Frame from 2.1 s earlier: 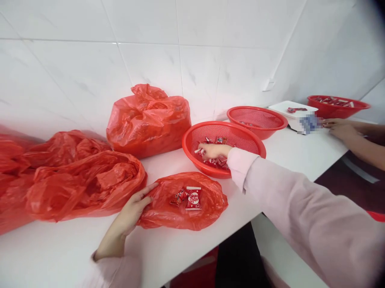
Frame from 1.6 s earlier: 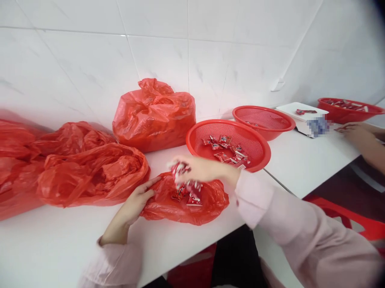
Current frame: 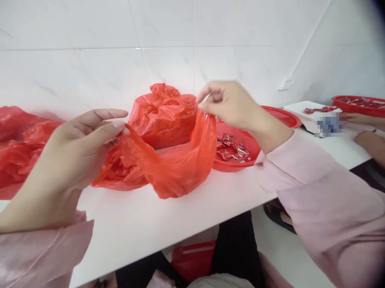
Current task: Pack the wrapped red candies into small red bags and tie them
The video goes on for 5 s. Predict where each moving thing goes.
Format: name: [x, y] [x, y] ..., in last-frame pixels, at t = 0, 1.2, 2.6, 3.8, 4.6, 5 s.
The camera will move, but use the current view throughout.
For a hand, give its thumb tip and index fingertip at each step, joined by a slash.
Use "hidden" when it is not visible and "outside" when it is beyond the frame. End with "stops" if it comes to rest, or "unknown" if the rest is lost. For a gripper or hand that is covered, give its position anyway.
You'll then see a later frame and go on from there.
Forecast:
small red plastic bag: [174, 170] [172, 178] [185, 199] [192, 222] [185, 193] [192, 199]
left hand: [125, 122]/[128, 113] [125, 150]/[130, 151] [166, 182]/[177, 181] [191, 194]/[192, 203] [186, 184]/[186, 185] [185, 185]/[191, 181]
right hand: [199, 111]/[197, 109] [212, 126]/[209, 122] [188, 166]/[175, 157] [175, 177]/[173, 180] [200, 191]/[201, 191] [194, 177]/[186, 177]

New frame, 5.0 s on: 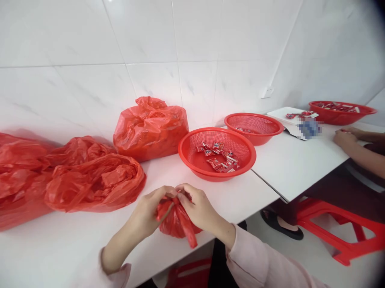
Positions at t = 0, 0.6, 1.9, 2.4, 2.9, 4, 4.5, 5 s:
small red plastic bag: [177, 219] [172, 228] hidden hidden hidden hidden hidden hidden
small red plastic bag: hidden hidden hidden hidden [94, 148] [188, 244] [190, 222] [201, 224]
left hand: [170, 203]/[176, 198] [158, 209]/[166, 205] unknown
right hand: [180, 193]/[171, 194] [184, 209]/[182, 211] [142, 205]/[143, 207] [101, 188]/[99, 187] [102, 133]/[100, 137] [191, 231]/[186, 241] [231, 226]/[228, 222] [231, 173]/[219, 159]

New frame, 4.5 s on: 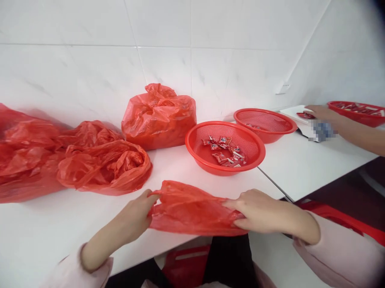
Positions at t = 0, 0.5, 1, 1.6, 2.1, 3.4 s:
small red plastic bag: [194, 211] [206, 214] [213, 211] [204, 203] [194, 204] [197, 202]
handful of wrapped red candies: [232, 162] [228, 160] [233, 151] [197, 188] [198, 199] [200, 196]
left hand: [145, 210]/[164, 196] [175, 216]/[161, 212] [180, 209]/[188, 203] [180, 205]/[176, 172] [167, 221]/[167, 186] [171, 215]/[168, 185]
right hand: [235, 219]/[231, 215] [237, 169]/[226, 154] [240, 158]/[233, 155] [197, 190]/[190, 183] [209, 190]/[194, 183] [222, 160]/[218, 160]

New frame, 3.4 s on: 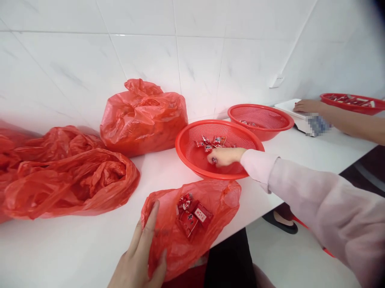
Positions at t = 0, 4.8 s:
small red plastic bag: [189, 222] [149, 249]
left hand: [158, 241]/[153, 204] [165, 212]/[163, 170]
right hand: [218, 164]/[213, 164] [125, 164]/[108, 149]

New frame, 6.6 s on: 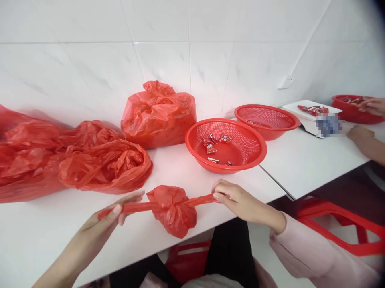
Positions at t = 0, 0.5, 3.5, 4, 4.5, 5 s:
small red plastic bag: [173, 210] [180, 238] hidden hidden hidden hidden
small red plastic bag: hidden hidden [227, 158] [188, 148] [179, 164] [214, 184]
crumpled red plastic bag: hidden hidden [127, 214] [116, 167] hidden hidden
left hand: [125, 203]/[125, 224] [178, 201]/[171, 225] [128, 192]/[128, 190] [112, 165]/[117, 165] [160, 154]/[153, 136] [143, 174]/[149, 169]
right hand: [215, 196]/[218, 204] [168, 188]/[168, 191] [225, 142]/[225, 141] [196, 137]/[198, 138] [189, 155]/[187, 156] [242, 155]/[244, 155]

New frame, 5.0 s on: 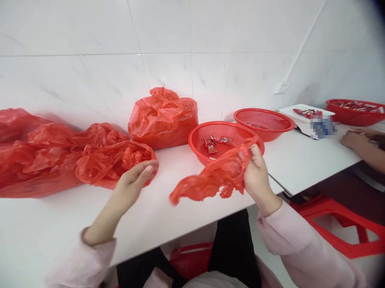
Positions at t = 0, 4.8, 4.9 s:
small red plastic bag: [217, 178] hidden [179, 182]
handful of wrapped red candies: [212, 147] [187, 178] [190, 178]
right hand: [241, 151]/[243, 152] [185, 175]/[181, 172] [202, 134]/[200, 134]

